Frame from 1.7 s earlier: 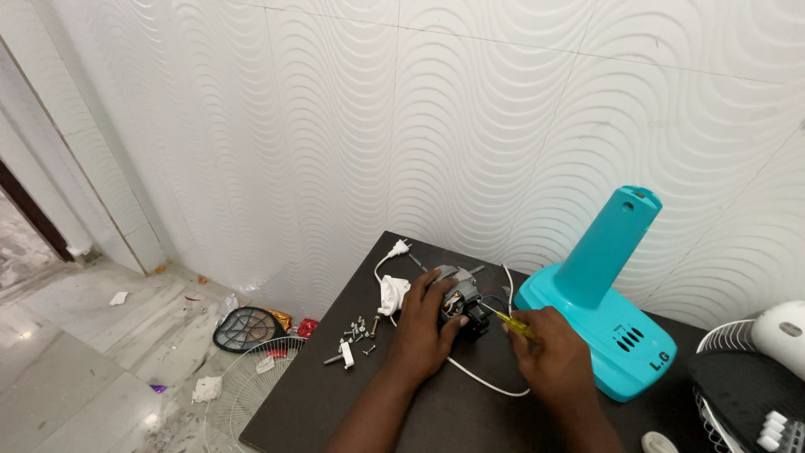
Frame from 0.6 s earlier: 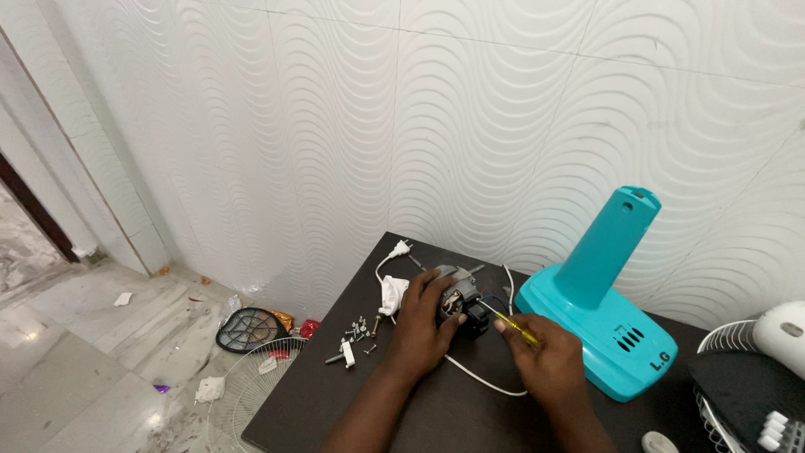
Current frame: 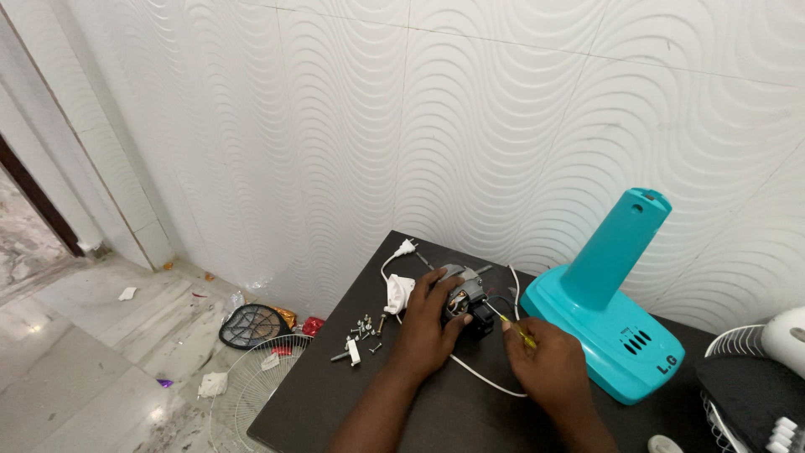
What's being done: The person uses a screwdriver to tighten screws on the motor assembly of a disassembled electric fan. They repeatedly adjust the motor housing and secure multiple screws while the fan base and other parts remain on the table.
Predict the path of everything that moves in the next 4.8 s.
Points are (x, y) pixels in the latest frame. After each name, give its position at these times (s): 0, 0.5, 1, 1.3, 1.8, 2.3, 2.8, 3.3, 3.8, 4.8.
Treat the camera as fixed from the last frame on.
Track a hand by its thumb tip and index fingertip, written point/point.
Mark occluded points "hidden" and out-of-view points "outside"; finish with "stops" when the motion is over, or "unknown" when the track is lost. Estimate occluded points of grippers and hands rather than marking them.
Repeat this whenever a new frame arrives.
yellow-handled screwdriver: (513, 327) (511, 325) (509, 326) (508, 325) (502, 321) (504, 328) (508, 326) (492, 330) (475, 336) (466, 338)
left hand: (468, 318)/(459, 278) (466, 318)/(459, 278) (463, 318)/(459, 276) (462, 318)/(458, 277) (463, 316)/(462, 275) (462, 315)/(464, 274) (455, 314)/(450, 277) (442, 316)/(444, 296) (365, 313)/(367, 302) (344, 341)/(343, 337)
right hand: (505, 326)/(515, 332) (501, 329)/(511, 325) (499, 324)/(507, 333) (496, 322)/(508, 327) (499, 321)/(501, 338) (489, 328)/(503, 337) (490, 326)/(507, 337) (477, 331)/(494, 348) (461, 337)/(481, 349) (453, 341)/(473, 348)

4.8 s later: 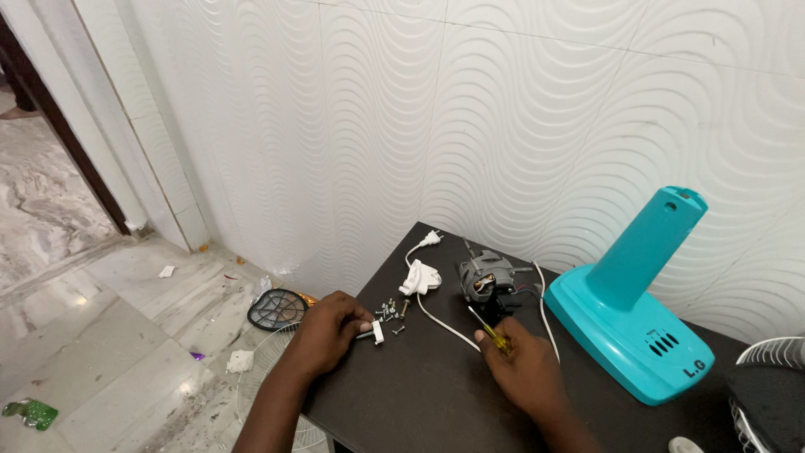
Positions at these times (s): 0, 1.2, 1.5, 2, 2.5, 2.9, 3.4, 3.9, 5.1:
yellow-handled screwdriver: (491, 332) (516, 325) (523, 321) (534, 316) (533, 307) (525, 298) (537, 298) (534, 302) (532, 319)
small metal screw: hidden (491, 318) (499, 317) (509, 310) (508, 301) hidden hidden hidden hidden
left hand: (370, 326)/(369, 322) (489, 312)/(487, 311) (497, 309)/(500, 313) (501, 322)/(488, 298) (487, 302)/(480, 297) (487, 305)/(481, 299) (487, 304)/(481, 301) (490, 305)/(481, 299) (486, 294)/(480, 285)
right hand: (478, 335)/(496, 343) (497, 326)/(500, 317) (505, 322)/(507, 315) (516, 314)/(517, 313) (513, 307)/(518, 304) (508, 305)/(512, 302) (505, 302)/(511, 309) (525, 303)/(525, 306) (527, 322)/(533, 310)

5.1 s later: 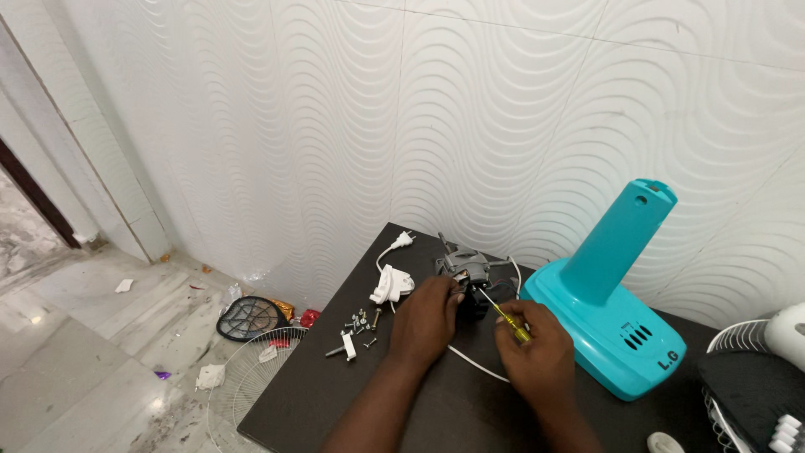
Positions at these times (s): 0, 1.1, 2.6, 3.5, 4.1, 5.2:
right hand: (502, 321)/(508, 308) (498, 328)/(501, 309) (496, 321)/(505, 310) (496, 324)/(512, 317) (502, 314)/(516, 326) (496, 321)/(509, 314)

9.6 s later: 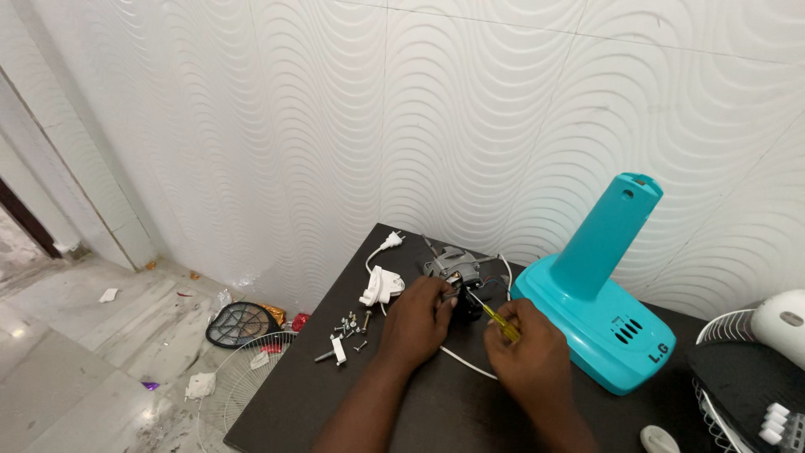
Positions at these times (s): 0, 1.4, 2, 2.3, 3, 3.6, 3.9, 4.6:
right hand: (491, 322)/(504, 315) (488, 319)/(498, 311) (483, 323)/(497, 325) (486, 321)/(500, 324) (484, 313)/(491, 324) (483, 319)/(490, 321) (491, 319)/(484, 330) (479, 321)/(491, 327)

